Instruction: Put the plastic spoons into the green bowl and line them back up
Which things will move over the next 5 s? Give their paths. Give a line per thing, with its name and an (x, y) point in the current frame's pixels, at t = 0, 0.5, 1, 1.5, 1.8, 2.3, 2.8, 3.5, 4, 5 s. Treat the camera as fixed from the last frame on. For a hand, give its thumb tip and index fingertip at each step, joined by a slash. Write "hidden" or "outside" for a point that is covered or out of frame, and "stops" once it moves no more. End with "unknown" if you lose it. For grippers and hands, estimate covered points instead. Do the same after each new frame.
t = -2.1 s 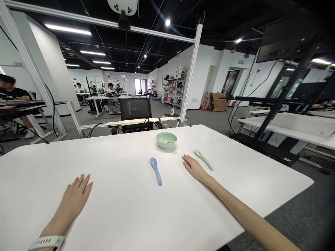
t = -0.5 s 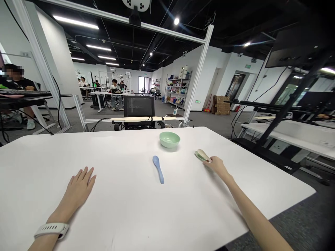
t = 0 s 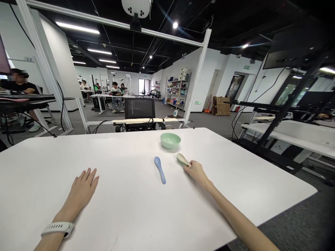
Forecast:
beige plastic spoon: (184, 160) (185, 159) (185, 159) (185, 159) (190, 156) (203, 156) (203, 156) (205, 158) (206, 160) (195, 145)
right hand: (186, 167)/(189, 168) (187, 166)/(188, 169) (186, 166)/(186, 168) (186, 166)/(187, 168) (186, 159)/(189, 164) (208, 160)/(205, 160) (207, 160)/(207, 158) (193, 157)/(189, 152) (188, 159)/(184, 156) (198, 146)/(197, 150)

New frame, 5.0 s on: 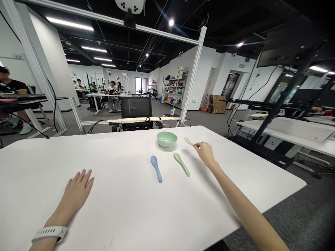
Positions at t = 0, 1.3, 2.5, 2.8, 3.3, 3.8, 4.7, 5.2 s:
beige plastic spoon: (192, 144) (170, 141) (176, 134) (178, 150) (150, 154) (159, 153) (177, 151) (183, 151)
green plastic spoon: (182, 164) (182, 164) (182, 164) (179, 160) (145, 160) (150, 171) (154, 170) (154, 170)
blue plastic spoon: (157, 169) (157, 169) (157, 169) (157, 169) (154, 163) (161, 160) (177, 159) (179, 164)
left hand: (91, 180)/(89, 172) (91, 179)/(89, 172) (93, 177)/(94, 168) (125, 166)/(126, 168) (153, 161)/(150, 172) (148, 166)/(149, 174) (151, 164)/(150, 169) (150, 163)/(151, 168)
right hand: (194, 144)/(193, 148) (185, 161)/(182, 157) (177, 139)/(177, 142) (181, 163)/(182, 163) (151, 166)/(156, 168) (163, 164)/(164, 164) (180, 164)/(182, 163) (183, 157)/(186, 161)

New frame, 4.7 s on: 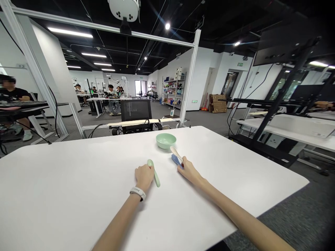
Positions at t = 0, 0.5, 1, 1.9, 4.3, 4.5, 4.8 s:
beige plastic spoon: (176, 153) (182, 152) (196, 156) (196, 156) (198, 155) stops
left hand: (150, 166)/(150, 172) (149, 165)/(151, 171) (119, 155)/(122, 159) (84, 176)/(84, 176) unknown
right hand: (180, 166)/(182, 165) (182, 158)/(186, 162) (200, 159)/(201, 164) (201, 160)/(201, 161) (189, 160)/(185, 156) (198, 157)/(195, 153) (201, 154)/(199, 155)

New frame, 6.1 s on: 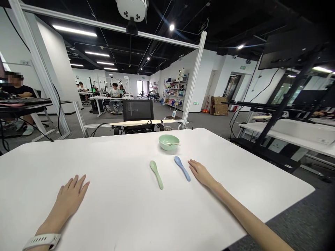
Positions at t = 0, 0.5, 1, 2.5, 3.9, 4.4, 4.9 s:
beige plastic spoon: (173, 144) (169, 144) (169, 144) (111, 147) hidden hidden (125, 173)
blue plastic spoon: (182, 167) (182, 167) (182, 167) (106, 157) hidden hidden (115, 176)
left hand: (85, 184)/(82, 176) (88, 186)/(87, 178) (85, 186)/(84, 178) (88, 174)/(99, 166) (0, 107)/outside outside/(1, 110) outside
right hand: (191, 165)/(187, 162) (170, 141)/(171, 140) (167, 143)/(170, 141) (96, 157)/(97, 164) unknown

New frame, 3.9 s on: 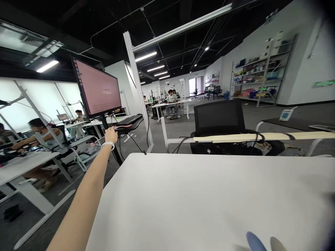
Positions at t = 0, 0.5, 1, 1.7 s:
pink plastic spoon: hidden hidden (121, 120) (209, 222)
left hand: (122, 128)/(117, 126) (120, 129)/(121, 129) (119, 126)/(117, 125) (203, 244)/(202, 250)

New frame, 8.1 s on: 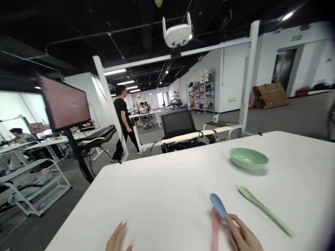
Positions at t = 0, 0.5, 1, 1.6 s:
blue plastic spoon: hidden (220, 215) (220, 220) (261, 193)

